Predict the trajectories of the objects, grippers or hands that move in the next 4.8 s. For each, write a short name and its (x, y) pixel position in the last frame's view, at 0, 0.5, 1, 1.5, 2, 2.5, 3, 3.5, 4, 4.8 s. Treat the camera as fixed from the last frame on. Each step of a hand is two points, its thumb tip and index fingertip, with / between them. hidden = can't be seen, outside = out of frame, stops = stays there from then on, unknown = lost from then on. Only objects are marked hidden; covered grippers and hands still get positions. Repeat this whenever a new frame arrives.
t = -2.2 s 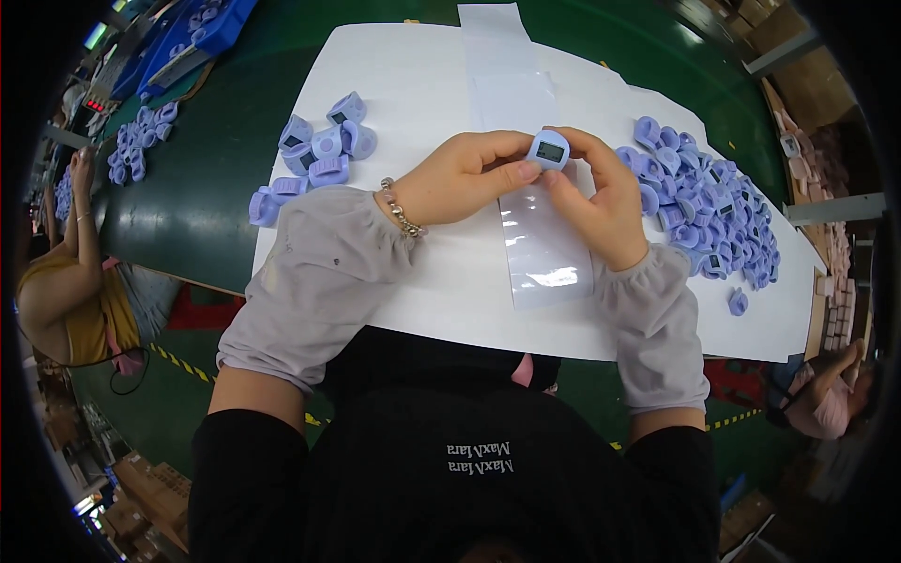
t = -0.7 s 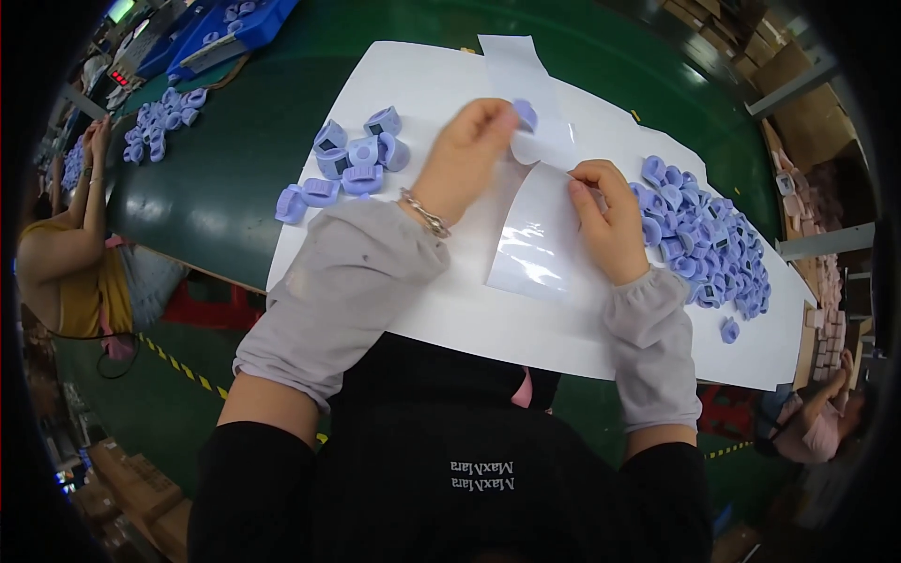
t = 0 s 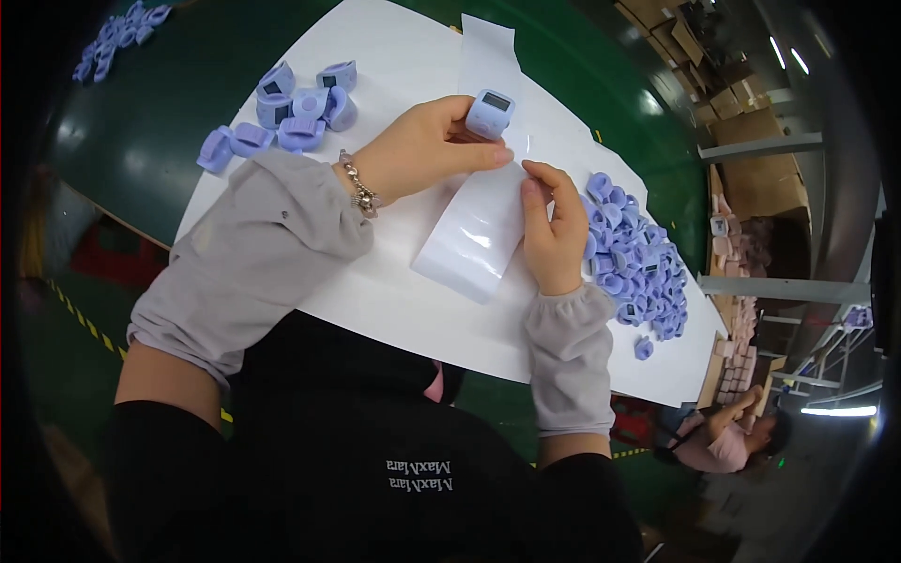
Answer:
lavender finger counter: (490, 114) (491, 121) (504, 138) (522, 182) stops
glossy strip of protective films: (500, 166) (492, 166) (492, 177) (496, 210) stops
left hand: (499, 149)/(497, 134) (497, 156)/(498, 141) (496, 180)/(506, 151) (500, 197)/(516, 180) (497, 200)/(513, 181) (497, 197)/(512, 180) (499, 201)/(515, 186) stops
right hand: (527, 187)/(524, 169) (522, 187)/(524, 167) (522, 196)/(532, 195) (529, 201)/(538, 195) stops

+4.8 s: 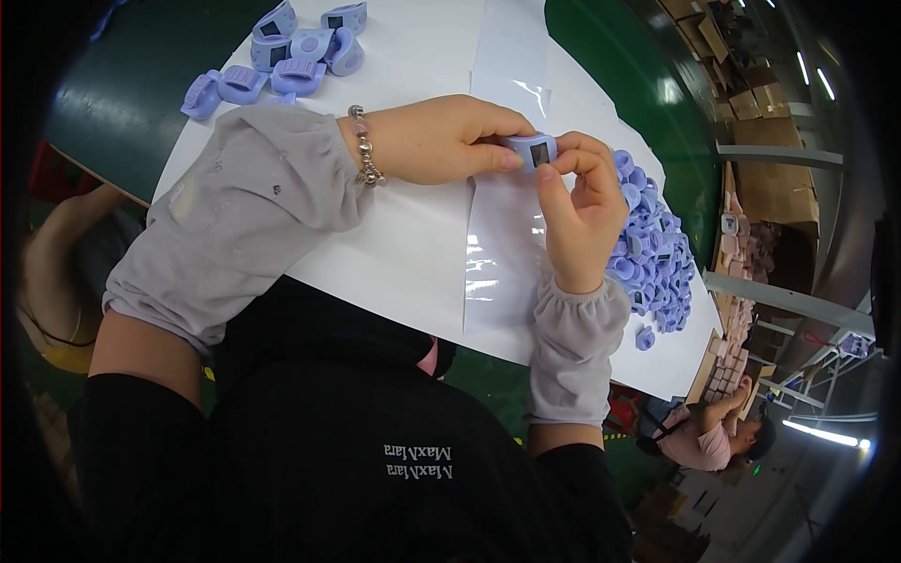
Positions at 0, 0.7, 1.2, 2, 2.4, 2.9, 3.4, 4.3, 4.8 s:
lavender finger counter: (345, 17) (345, 17) (345, 17) (345, 17) (345, 17) (345, 17) (345, 17) (464, 79) (534, 132)
lavender finger counter: (345, 51) (345, 51) (345, 51) (345, 51) (345, 51) (345, 51) (345, 51) (383, 45) (403, 77)
left hand: (511, 164)/(527, 155) (511, 164)/(526, 155) (512, 169)/(531, 157) (518, 153)/(536, 149) (517, 155)/(537, 141) (528, 154)/(540, 154) (520, 153)/(540, 146) (381, 8)/(367, 5) (509, 137)/(505, 111)
right hand: (542, 172)/(553, 168) (541, 172)/(552, 167) (541, 163)/(552, 149) (522, 173)/(549, 115) (529, 170)/(551, 118) (529, 170)/(546, 125) (529, 167)/(552, 124) (511, 222)/(522, 168) (528, 165)/(530, 147)

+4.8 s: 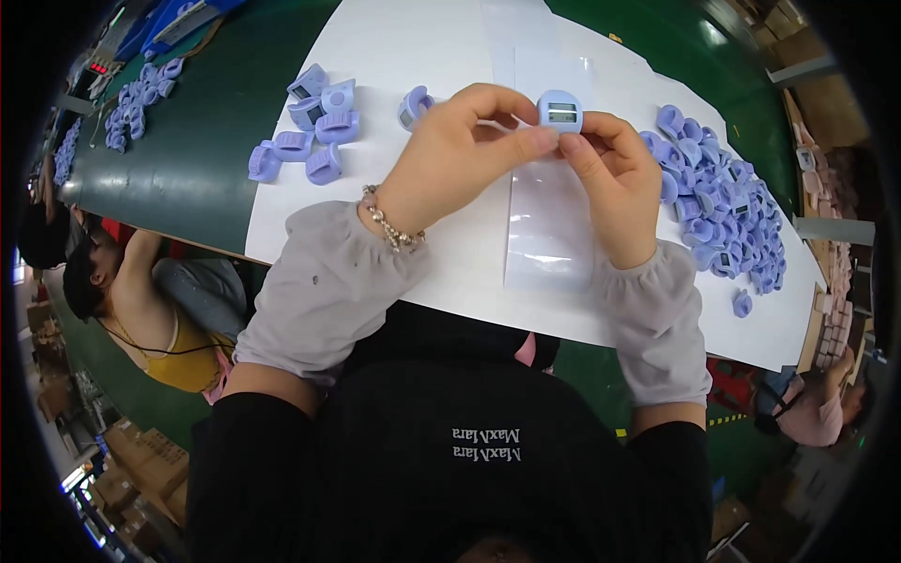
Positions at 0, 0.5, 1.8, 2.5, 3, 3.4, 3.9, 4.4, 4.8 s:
lavender finger counter: (560, 111) (546, 119) (483, 75) (481, 65) (484, 69) (484, 70) (481, 68) (553, 130) (555, 137)
glossy strip of protective films: (546, 163) (546, 163) (537, 128) (538, 128) (530, 132) (516, 139) (515, 144) (527, 187) (527, 187)
left hand: (532, 124)/(526, 100) (532, 144)/(545, 127) (520, 126)/(490, 91) (521, 138)/(490, 75) (526, 132)/(491, 81) (531, 136)/(494, 82) (526, 128)/(487, 85) (545, 156)/(547, 130) (548, 164)/(551, 136)
right hand: (564, 145)/(562, 126) (564, 156)/(569, 113) (566, 139)/(570, 116) (575, 147)/(568, 131) (576, 146)/(567, 136) (569, 145)/(565, 122) (562, 154)/(565, 136) (576, 157)/(575, 148) (572, 157)/(573, 147)

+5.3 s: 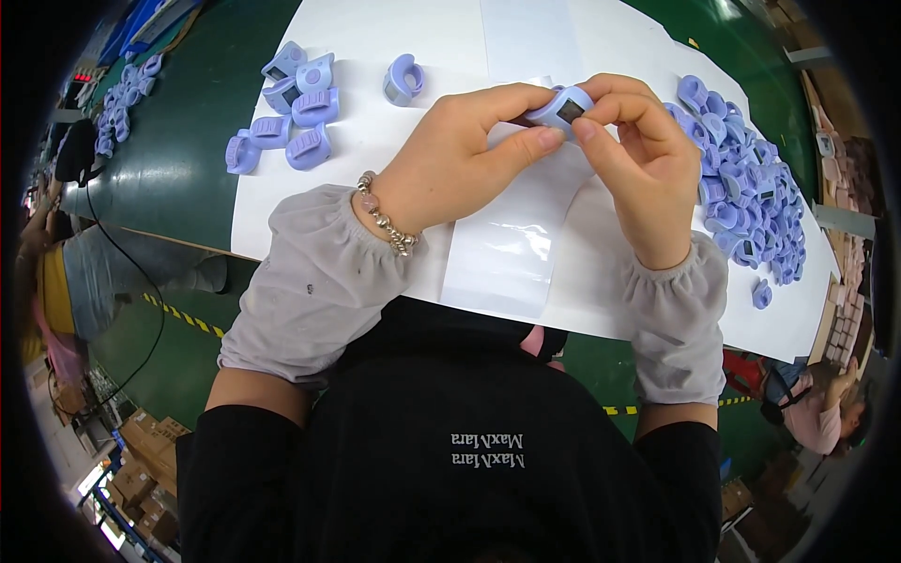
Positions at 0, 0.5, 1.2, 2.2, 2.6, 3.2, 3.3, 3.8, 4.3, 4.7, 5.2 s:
lavender finger counter: (404, 79) (404, 79) (466, 50) (551, 108) (527, 68) (521, 68) (521, 69) (510, 59) (508, 56) (519, 70) (545, 115)
glossy strip of protective films: (531, 169) (531, 169) (531, 169) (531, 169) (515, 144) (522, 138) (522, 138) (532, 113) (523, 110) (525, 123) (527, 170)
left hand: (556, 143)/(559, 109) (558, 156)/(567, 119) (464, 72)/(456, 50) (525, 139)/(548, 114) (520, 102)/(536, 77) (513, 100)/(528, 81) (514, 100)/(532, 82) (516, 104)/(526, 68) (514, 100)/(523, 61) (516, 113)/(525, 81) (531, 150)/(542, 120)
right hand: (580, 132)/(585, 119) (570, 141)/(567, 100) (609, 114)/(612, 66) (554, 153)/(551, 74) (539, 197)/(537, 155) (554, 165)/(556, 134) (554, 165)/(558, 139) (563, 137)/(565, 101) (571, 129)/(569, 105) (573, 143)/(581, 136) (563, 146)/(573, 135)

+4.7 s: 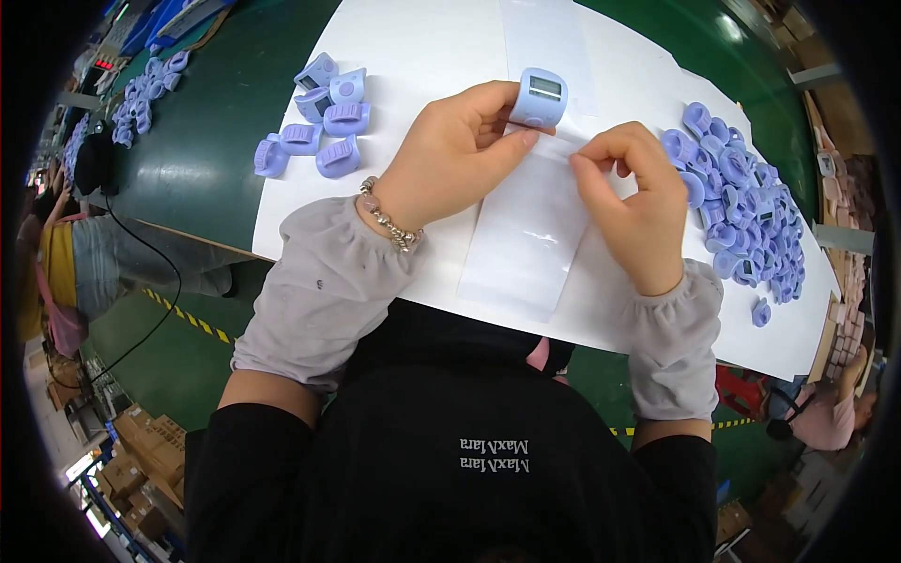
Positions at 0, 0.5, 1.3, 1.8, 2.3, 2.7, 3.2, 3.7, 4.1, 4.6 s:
lavender finger counter: (541, 97) (563, 140) (564, 140) (571, 147) (722, 161) hidden hidden hidden hidden hidden
lavender finger counter: (348, 86) (348, 86) (348, 86) (348, 86) (408, 75) (476, 70) (562, 157) (562, 133) (556, 116) (565, 129)
glossy strip of protective films: (545, 146) (545, 191) stops
left hand: (537, 137)/(545, 107) (549, 172)/(559, 144) (551, 173)/(561, 145) (557, 179)/(571, 150) (416, 107)/(402, 76) (464, 95)/(463, 76) (559, 172)/(538, 166) (552, 159)/(560, 134) (546, 148)/(563, 126) (549, 154)/(568, 138)
right hand: (587, 167)/(595, 161) (578, 170)/(588, 160) (577, 168)/(589, 159) (580, 164)/(585, 140) (711, 164)/(734, 147) (598, 156)/(590, 117) (576, 182)/(559, 134) (573, 169)/(579, 139) (580, 175)/(587, 113) (573, 178)/(574, 104)

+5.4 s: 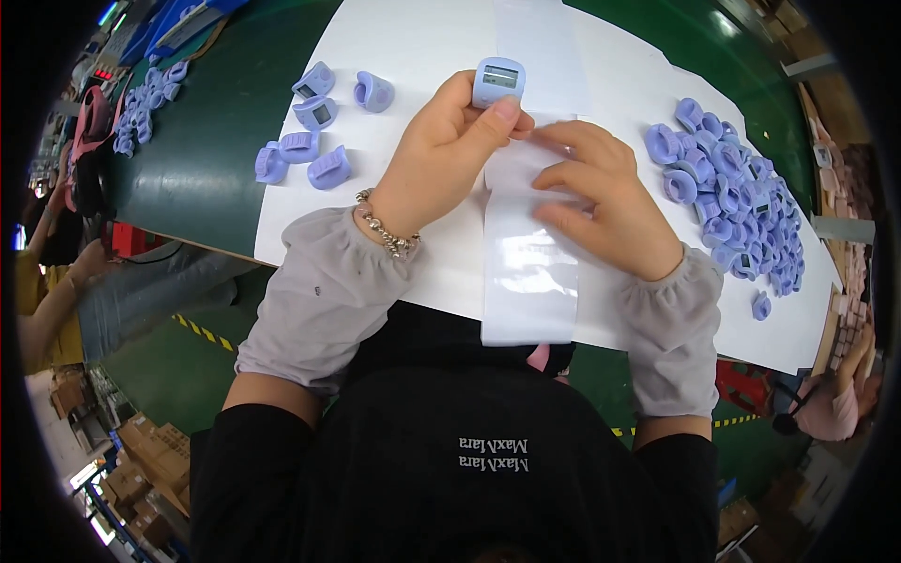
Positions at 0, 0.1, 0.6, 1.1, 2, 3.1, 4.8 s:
lavender finger counter: (498, 83) (501, 86) (490, 75) (507, 86) (563, 142) (563, 145) hidden
lavender finger counter: (373, 91) (373, 91) (373, 91) (373, 91) (373, 91) (373, 91) (542, 125)
glossy strip of protective films: (532, 169) (536, 160) (552, 132) (542, 131) (546, 188) stops
left hand: (506, 104)/(516, 92) (517, 114)/(517, 94) (527, 129)/(506, 82) (531, 135)/(517, 92) (540, 170)/(553, 143) (547, 171)/(556, 144) (525, 149)/(542, 128)
right hand: (552, 207)/(539, 160) (561, 191)/(557, 155) (574, 151)/(584, 120) (569, 151)/(571, 132) (577, 171)/(582, 159) (577, 170)/(584, 158) (551, 161)/(545, 92)

